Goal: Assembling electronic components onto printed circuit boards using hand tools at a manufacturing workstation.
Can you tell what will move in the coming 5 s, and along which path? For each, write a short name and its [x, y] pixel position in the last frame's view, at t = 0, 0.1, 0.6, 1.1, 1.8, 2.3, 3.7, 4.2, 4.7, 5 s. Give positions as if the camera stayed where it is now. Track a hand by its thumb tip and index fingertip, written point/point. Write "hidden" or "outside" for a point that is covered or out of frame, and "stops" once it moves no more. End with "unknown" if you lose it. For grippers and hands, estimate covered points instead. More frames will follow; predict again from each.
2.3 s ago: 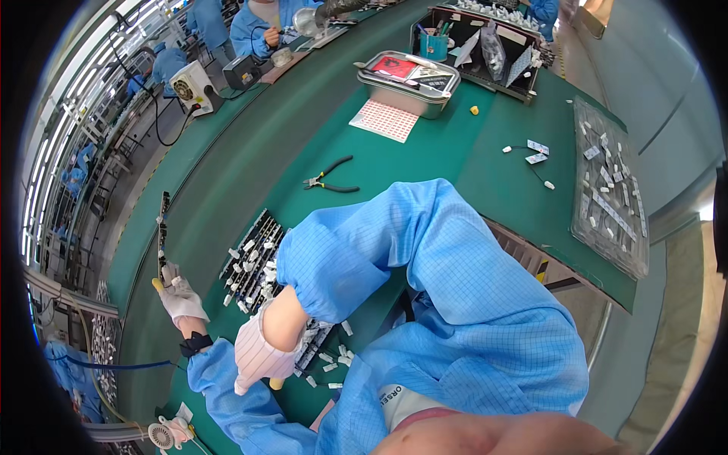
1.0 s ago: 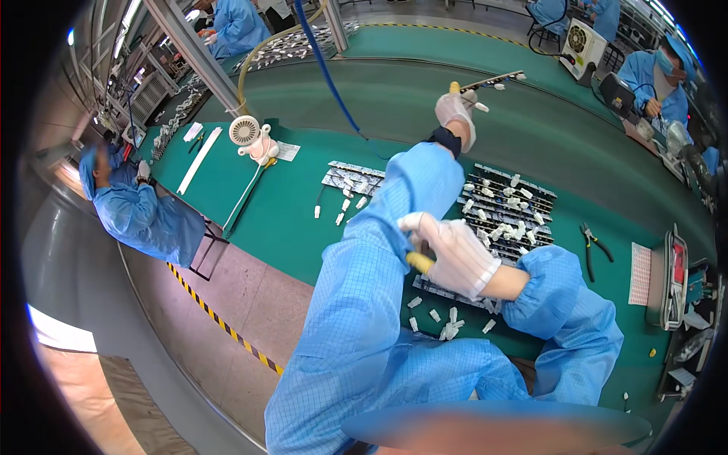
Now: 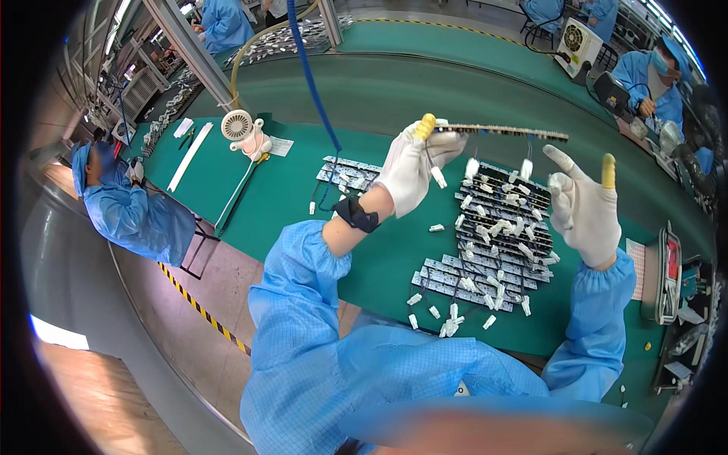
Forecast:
long white LED circuit board strip with dangling connectors: [500, 130] [503, 146] [564, 88] [591, 81] [622, 100] [595, 139] [505, 205] stops
left hand: [427, 117]/[444, 125] [435, 129]/[448, 132] [486, 192]/[496, 144] [585, 330]/[576, 307] [536, 411]/[542, 401] [489, 193]/[502, 188] [445, 210]/[442, 177] [446, 217]/[446, 180] [443, 211]/[440, 179] [454, 219]/[450, 189]
right hand: [602, 157]/[550, 155] [586, 158]/[545, 152] [603, 118]/[590, 110] [615, 110]/[610, 106] [625, 117]/[621, 110] [633, 193]/[619, 179] [564, 212]/[556, 200] [566, 223]/[559, 205] stops

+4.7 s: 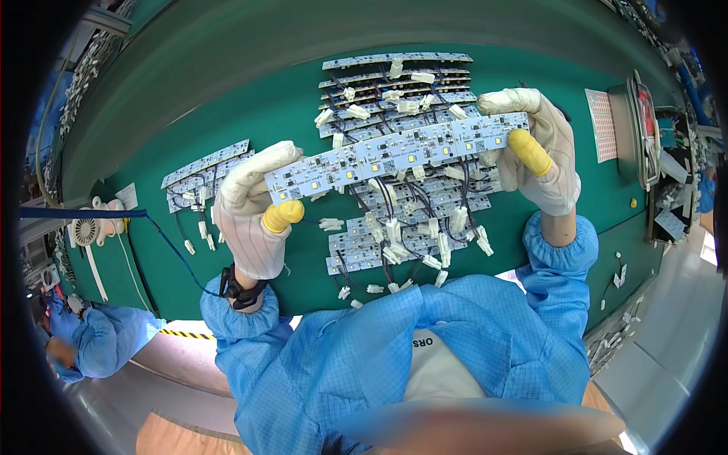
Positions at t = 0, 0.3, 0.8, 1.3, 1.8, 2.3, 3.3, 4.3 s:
long white LED circuit board strip with dangling connectors: [400, 151] [402, 152] [396, 150] [398, 155] [402, 150] [379, 139] [301, 73] [300, 82]
left hand: [299, 214]/[274, 149] [321, 219]/[297, 157] [303, 214]/[283, 149] [302, 220]/[280, 152] [297, 209]/[268, 151] [251, 184]/[259, 146] [246, 138]/[262, 121] [216, 126]/[255, 121]
right hand: [524, 141]/[493, 93] [531, 140]/[494, 94] [531, 132]/[495, 100] [534, 142]/[500, 101] [513, 140]/[490, 101] [473, 131]/[453, 117] [692, 131]/[702, 117] [691, 138]/[695, 112]

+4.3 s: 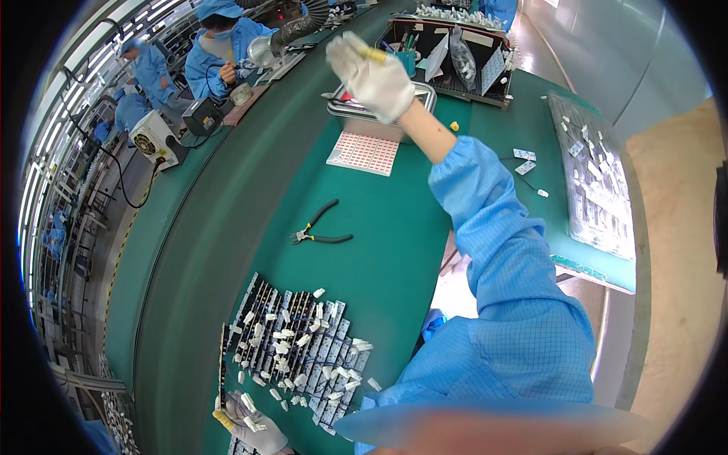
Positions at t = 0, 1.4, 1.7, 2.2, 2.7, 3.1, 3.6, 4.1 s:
long white LED circuit board strip with dangling connectors: [224, 366] [237, 367] [229, 368] [237, 365] [241, 364] [249, 362] [243, 365] [239, 354]
left hand: [214, 414]/[227, 399] [241, 420]/[226, 407] [238, 422]/[223, 409] [235, 419]/[229, 403] [236, 418]/[230, 403] [230, 416]/[237, 399] [232, 419]/[233, 403] [234, 412]/[231, 395]
right hand: [368, 49]/[340, 40] [328, 226]/[322, 236] [325, 226]/[318, 235] [326, 230]/[319, 237] [318, 250]/[297, 248] [319, 221]/[292, 202] [307, 243]/[285, 224] [245, 278]/[236, 261]

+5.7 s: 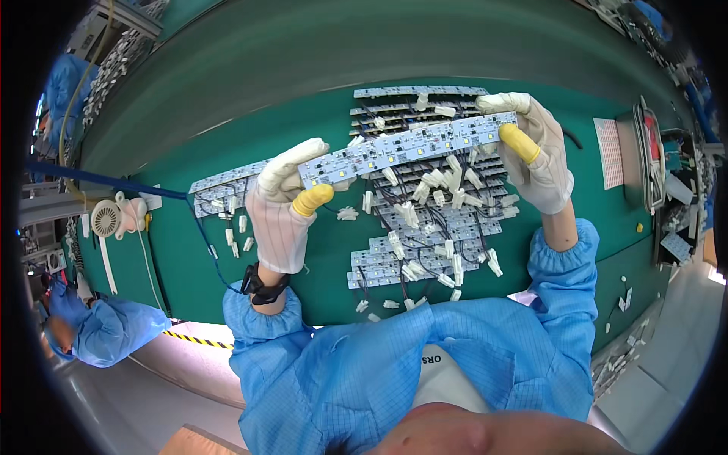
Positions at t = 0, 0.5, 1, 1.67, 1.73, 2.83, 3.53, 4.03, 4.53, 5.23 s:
long white LED circuit board strip with dangling connectors: [409, 144] [415, 162] [417, 167] [424, 175] [422, 175] [346, 129] [353, 129] [341, 128] [403, 146] [418, 144]
left hand: [329, 185]/[313, 144] [332, 211]/[317, 158] [335, 225]/[314, 163] [350, 237]/[327, 169] [352, 240]/[330, 171] [277, 174]/[276, 150] [284, 173]/[284, 150] [249, 165]/[270, 141] [295, 177]/[292, 158] [338, 176]/[338, 149]
right hand: [517, 124]/[492, 93] [511, 151]/[502, 121] [521, 154]/[507, 121] [546, 171]/[518, 115] [544, 167]/[519, 115] [600, 85]/[647, 91] [620, 101]/[660, 120] [535, 75]/[536, 53] [563, 177]/[466, 131] [520, 144]/[491, 121]

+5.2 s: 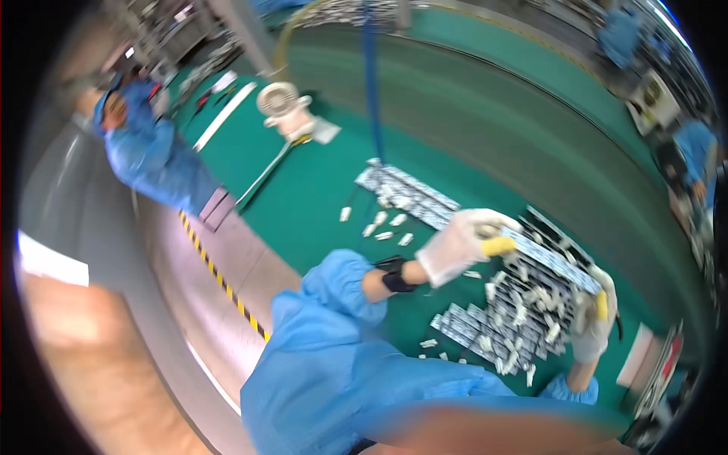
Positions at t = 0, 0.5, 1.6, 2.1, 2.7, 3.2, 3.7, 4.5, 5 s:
left hand: [508, 245]/[512, 230] [526, 259]/[526, 233] [518, 252]/[523, 235] [521, 266]/[530, 245] [516, 256]/[524, 236] [495, 246]/[493, 215] [495, 239]/[495, 216] [494, 237]/[496, 210] [499, 241]/[496, 208]
right hand: [600, 296]/[590, 276] [605, 296]/[599, 259] [593, 290]/[605, 266] [598, 297]/[606, 271] [600, 303]/[603, 279] [584, 295]/[580, 276] [594, 292]/[588, 271] [596, 296]/[589, 271] [598, 300]/[590, 275]

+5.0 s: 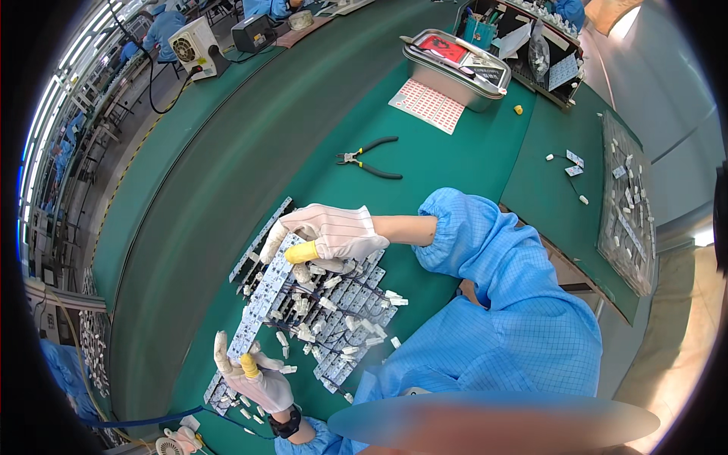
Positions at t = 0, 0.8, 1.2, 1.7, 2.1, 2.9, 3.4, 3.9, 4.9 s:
long white LED circuit board strip with dangling connectors: [264, 296] [268, 300] [268, 302] [268, 306] [268, 308] [270, 309] [271, 315] [265, 316] [269, 303]
left hand: [239, 357]/[222, 335] [249, 356]/[233, 335] [270, 358]/[239, 337] [268, 365]/[240, 341] [266, 368]/[239, 341] [260, 367]/[235, 342] [268, 370]/[235, 347] [254, 368]/[222, 349] [222, 358]/[219, 339]
right hand: [290, 260]/[271, 257] [297, 243]/[283, 236] [299, 242]/[283, 218] [296, 248]/[289, 217] [305, 240]/[289, 219] [309, 231]/[294, 217] [324, 242]/[298, 210] [312, 247]/[288, 224] [296, 269]/[274, 258]

